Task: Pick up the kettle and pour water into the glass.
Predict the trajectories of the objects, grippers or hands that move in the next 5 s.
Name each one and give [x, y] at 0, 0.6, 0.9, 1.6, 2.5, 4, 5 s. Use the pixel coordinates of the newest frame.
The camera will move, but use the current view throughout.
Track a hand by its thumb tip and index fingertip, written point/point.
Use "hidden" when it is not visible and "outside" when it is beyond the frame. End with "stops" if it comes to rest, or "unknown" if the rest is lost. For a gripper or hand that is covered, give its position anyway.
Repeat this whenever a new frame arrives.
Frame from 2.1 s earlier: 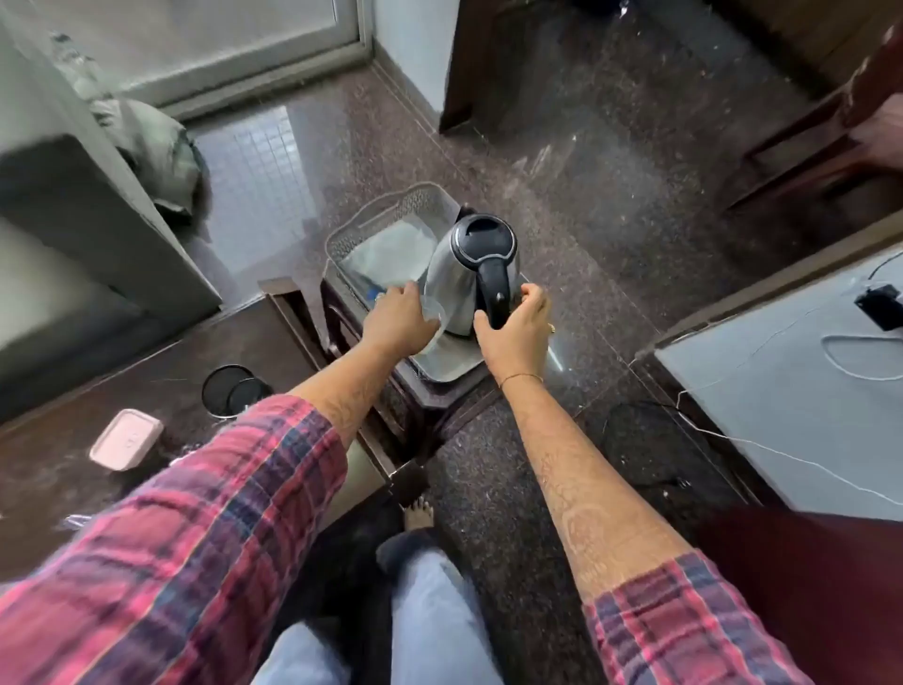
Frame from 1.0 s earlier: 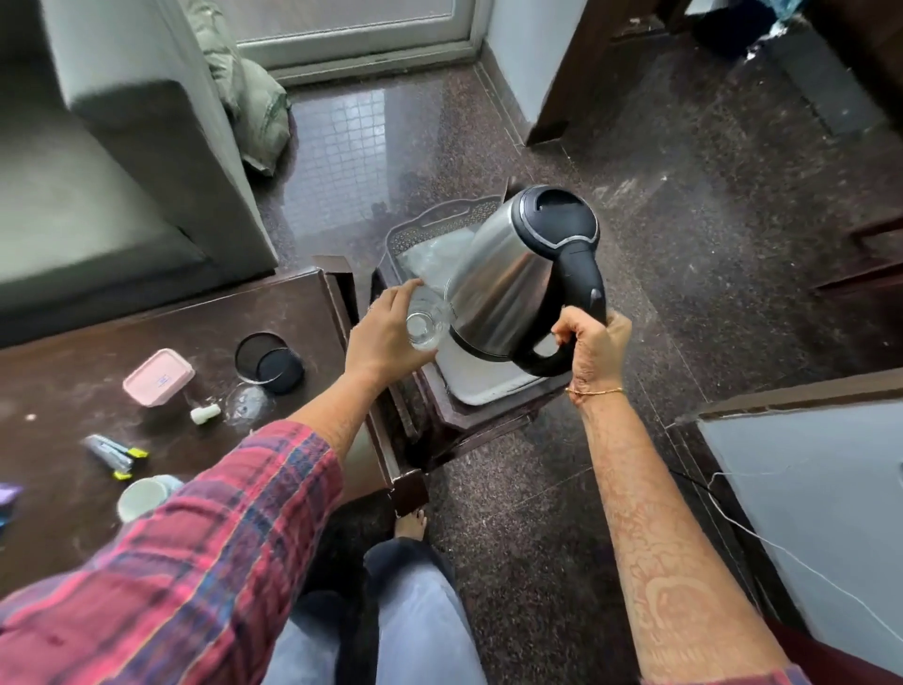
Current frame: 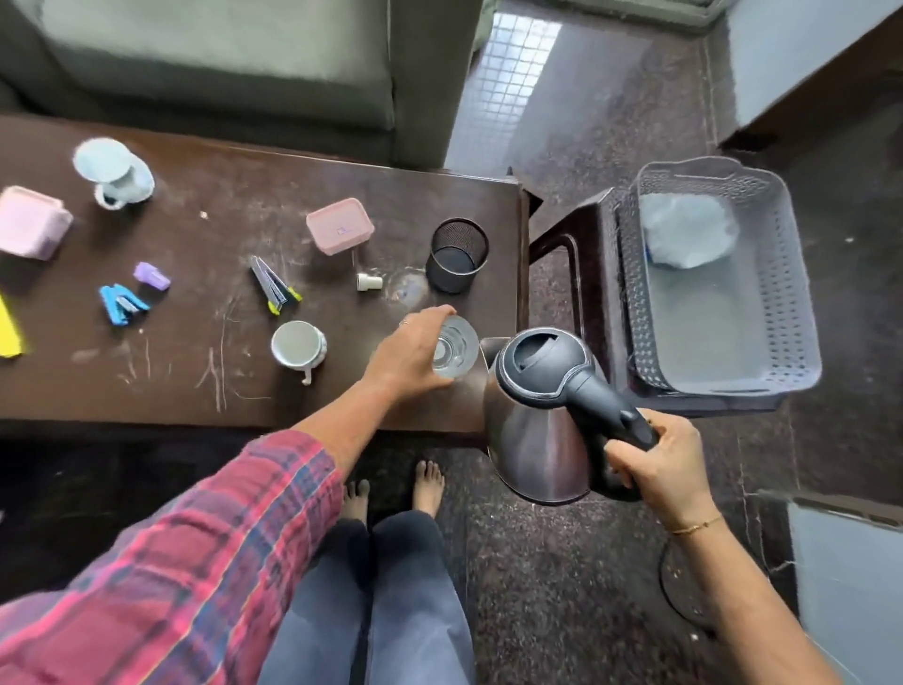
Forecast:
steel electric kettle: [547, 414] [521, 406] [529, 418] [537, 426] [531, 436] [528, 443] [513, 447]
left hand: [455, 377]/[447, 310] [446, 390]/[443, 321] [440, 400]/[427, 314] [441, 391]/[428, 326] [439, 387]/[433, 319] stops
right hand: [611, 449]/[616, 452] [543, 415]/[575, 421] [542, 416]/[574, 424] [534, 403]/[571, 414] [523, 396]/[548, 404] [526, 396]/[540, 404] [526, 433]/[546, 448]

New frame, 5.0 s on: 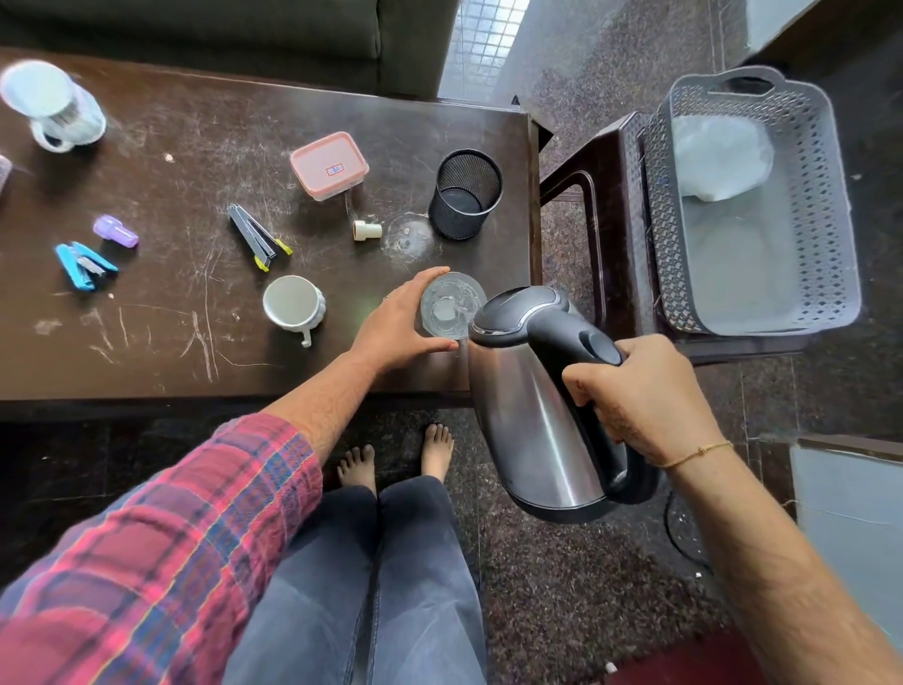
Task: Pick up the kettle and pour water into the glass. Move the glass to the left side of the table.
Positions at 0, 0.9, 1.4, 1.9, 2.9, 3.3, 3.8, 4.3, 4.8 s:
steel electric kettle: [547, 403] [624, 349] [835, 221] [770, 229] [782, 251] stops
clear drinking glass: [451, 306] [462, 312] [462, 312] [462, 312] [446, 306] [354, 248] [133, 167] [97, 176] [107, 185]
small purple plastic piece: [114, 230] [114, 230] [114, 230] [114, 230] [114, 230] [114, 230] [105, 272] [72, 267] [79, 271]
left hand: [460, 346]/[448, 269] [540, 254]/[566, 236] [743, 245]/[764, 215] [706, 256]/[729, 229] [274, 307]/[295, 280] [165, 264]/[176, 244] [95, 274]/[106, 271] [107, 280]/[109, 264] [124, 243]/[113, 230]
right hand: [572, 385]/[595, 400] [760, 436]/[759, 460] outside [840, 268]/[871, 266] [429, 325]/[470, 277] [325, 266]/[370, 200] [116, 197]/[123, 113] [100, 207]/[79, 126] [98, 220]/[88, 117]

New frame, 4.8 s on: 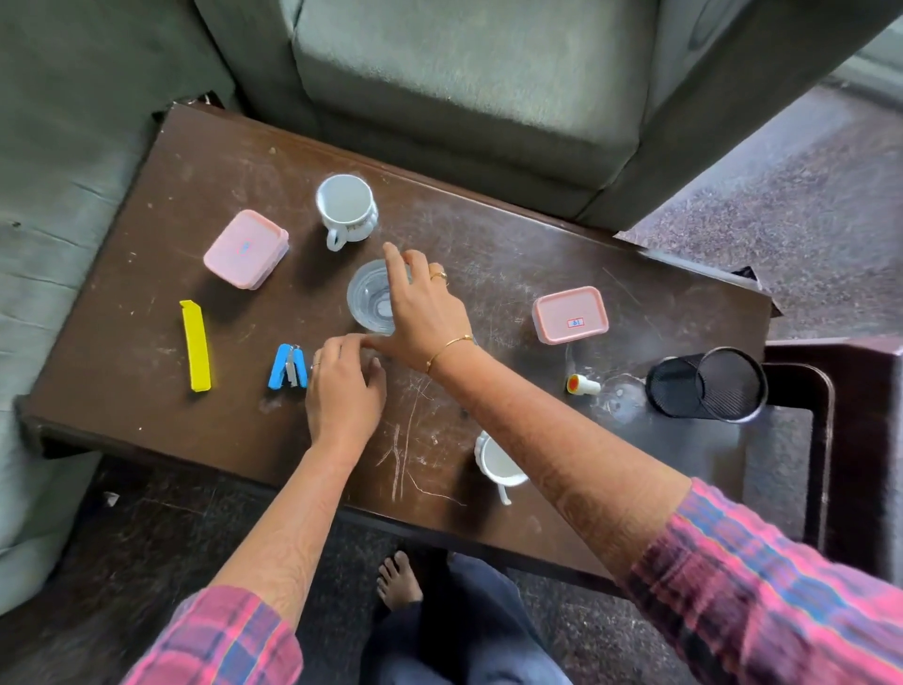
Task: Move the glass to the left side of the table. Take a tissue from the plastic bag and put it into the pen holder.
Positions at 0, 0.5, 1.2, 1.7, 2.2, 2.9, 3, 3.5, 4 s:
clear zip bag with blue seal: outside outside outside outside outside [880, 479] [878, 480] outside outside
white tissue: outside outside outside outside outside outside outside outside [855, 438]
left hand: [374, 357]/[366, 340] [562, 367]/[571, 358] outside outside outside outside outside outside outside
right hand: [365, 336]/[392, 244] [634, 336]/[666, 297] outside outside outside [879, 472]/outside [863, 485]/outside [892, 512]/[862, 484] [852, 486]/[821, 469]

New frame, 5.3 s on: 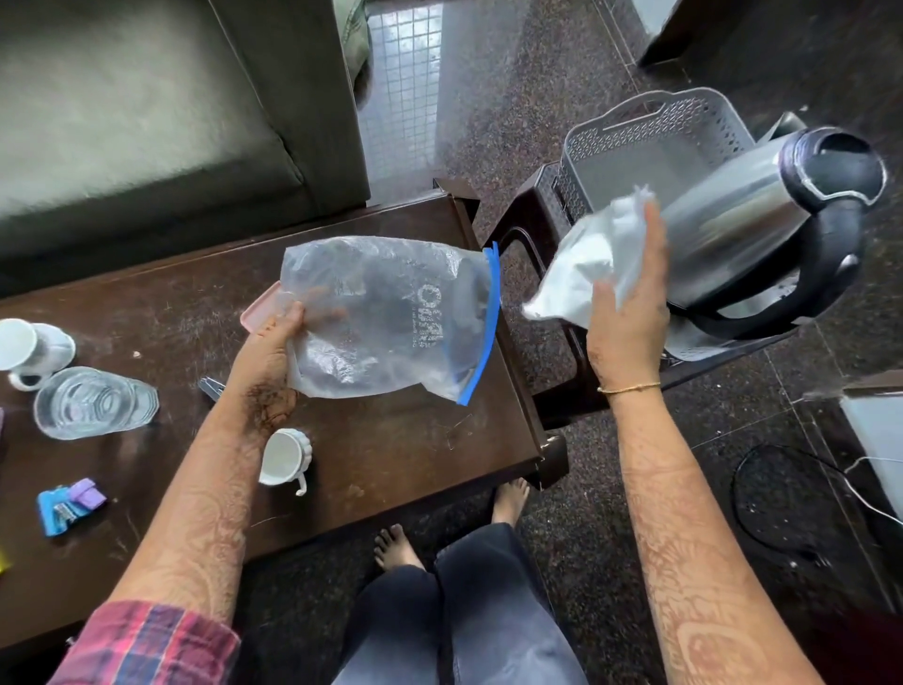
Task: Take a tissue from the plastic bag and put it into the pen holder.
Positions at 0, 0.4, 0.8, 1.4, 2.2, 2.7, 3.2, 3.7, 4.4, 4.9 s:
clear zip bag with blue seal: [391, 318] [400, 355] [388, 386] [345, 439] [366, 400] stops
white tissue: [593, 264] [482, 249] [385, 341] [362, 416] [401, 381] [378, 376] [390, 350] [426, 267] [398, 278] [247, 285]
black mesh pen holder: [405, 295] [405, 295] [405, 295] [405, 295] [405, 295] [405, 295] [405, 295] [405, 295] [400, 299] [255, 301]
left hand: [307, 302]/[325, 295] [324, 312]/[352, 313] [323, 330]/[340, 330] [214, 383]/[237, 373] [373, 381]/[346, 355] [379, 366]/[377, 341] [370, 322]/[336, 279] [374, 295]/[348, 269] [374, 300]/[373, 275] [184, 323]/[216, 316]
right hand: [606, 290]/[634, 212] [499, 276]/[529, 205] [416, 350]/[445, 295] [387, 408]/[395, 403] [406, 378]/[409, 359] [425, 357]/[453, 319] [421, 357]/[414, 342] [447, 252]/[425, 244] [392, 272]/[392, 236] [253, 331]/[222, 246]

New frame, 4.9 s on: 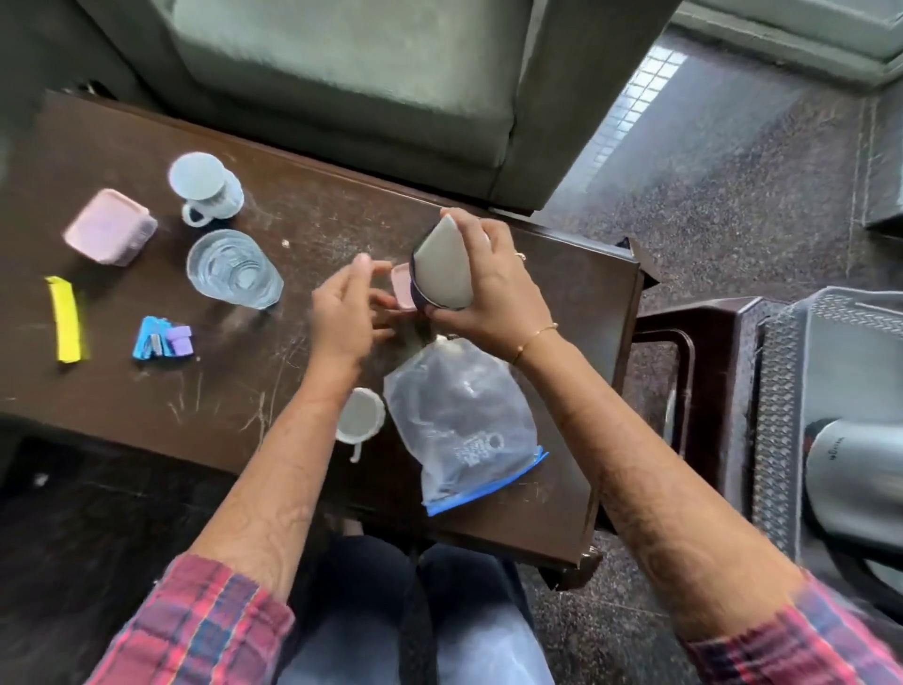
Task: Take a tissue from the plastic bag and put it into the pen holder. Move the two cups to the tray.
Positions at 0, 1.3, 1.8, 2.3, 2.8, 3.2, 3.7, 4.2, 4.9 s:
white tissue: [443, 263] [312, 287] [319, 279] stops
black mesh pen holder: [439, 280] [323, 296] [336, 296] stops
white cup: [358, 415] [358, 415] [358, 415] [354, 425] [254, 414] [28, 298] [12, 200] [406, 171] outside
white cup: [206, 186] [206, 186] [206, 186] [206, 186] [206, 186] [206, 186] [194, 178] [490, 198] [854, 368]
left hand: [365, 262]/[392, 269] [310, 354]/[295, 352] [337, 370]/[329, 360] [342, 417]/[355, 395] [290, 439]/[266, 375] [85, 308]/[35, 276] [64, 218]/[16, 180] [443, 209]/[415, 144] outside
right hand: [421, 307]/[443, 213] [303, 326]/[319, 251] [349, 329]/[390, 272] [363, 458]/[366, 394] [251, 451]/[270, 382] [89, 289]/[108, 234] [185, 195]/[185, 153] [459, 205]/[501, 165] [840, 380]/[876, 347]

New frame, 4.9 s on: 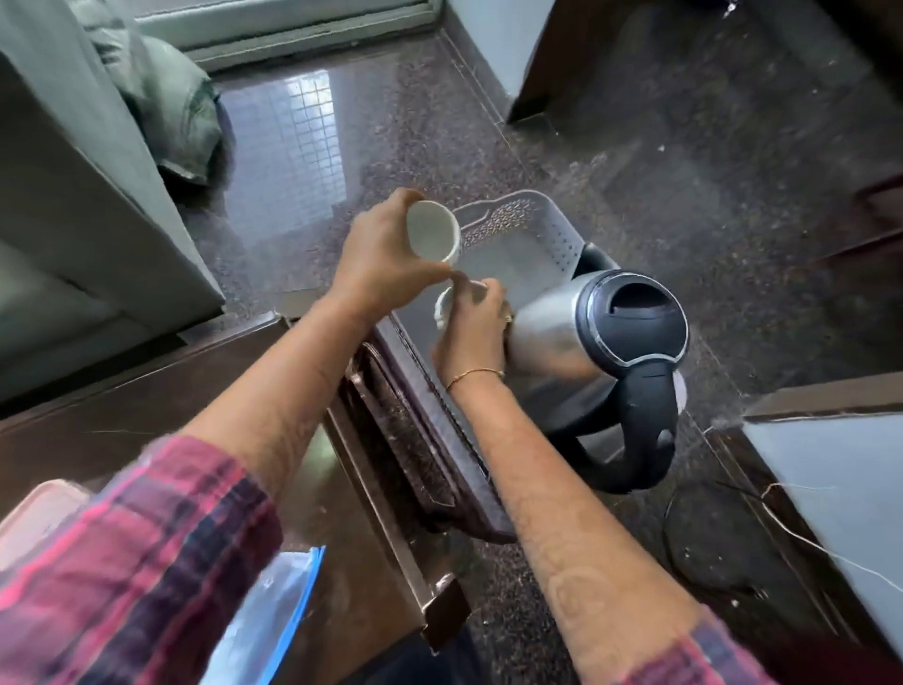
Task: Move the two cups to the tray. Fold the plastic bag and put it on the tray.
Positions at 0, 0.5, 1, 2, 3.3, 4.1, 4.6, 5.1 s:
steel electric kettle: [600, 356] [600, 356] [600, 356] [600, 356] [600, 356] [600, 356] [593, 340] [612, 323]
clear zip bag with blue seal: [265, 619] [265, 619] [265, 619] [179, 626] [301, 420] [567, 450] [613, 436] [629, 406]
white cup: [430, 233] [462, 215] [500, 271] [505, 281] stops
white cup: [451, 305] [432, 299] stops
left hand: [451, 267]/[425, 205] [473, 246]/[459, 189] [512, 300]/[497, 244] [196, 679]/[194, 670] [285, 484]/[278, 382] [479, 388]/[457, 353] [541, 452]/[525, 346] [524, 448]/[549, 369]
right hand: [450, 323]/[455, 276] [417, 326]/[470, 296] [429, 383]/[473, 345] [229, 584]/[253, 518] [393, 445]/[360, 379] [559, 486]/[586, 461] [621, 464]/[637, 440] [648, 429]/[662, 416]

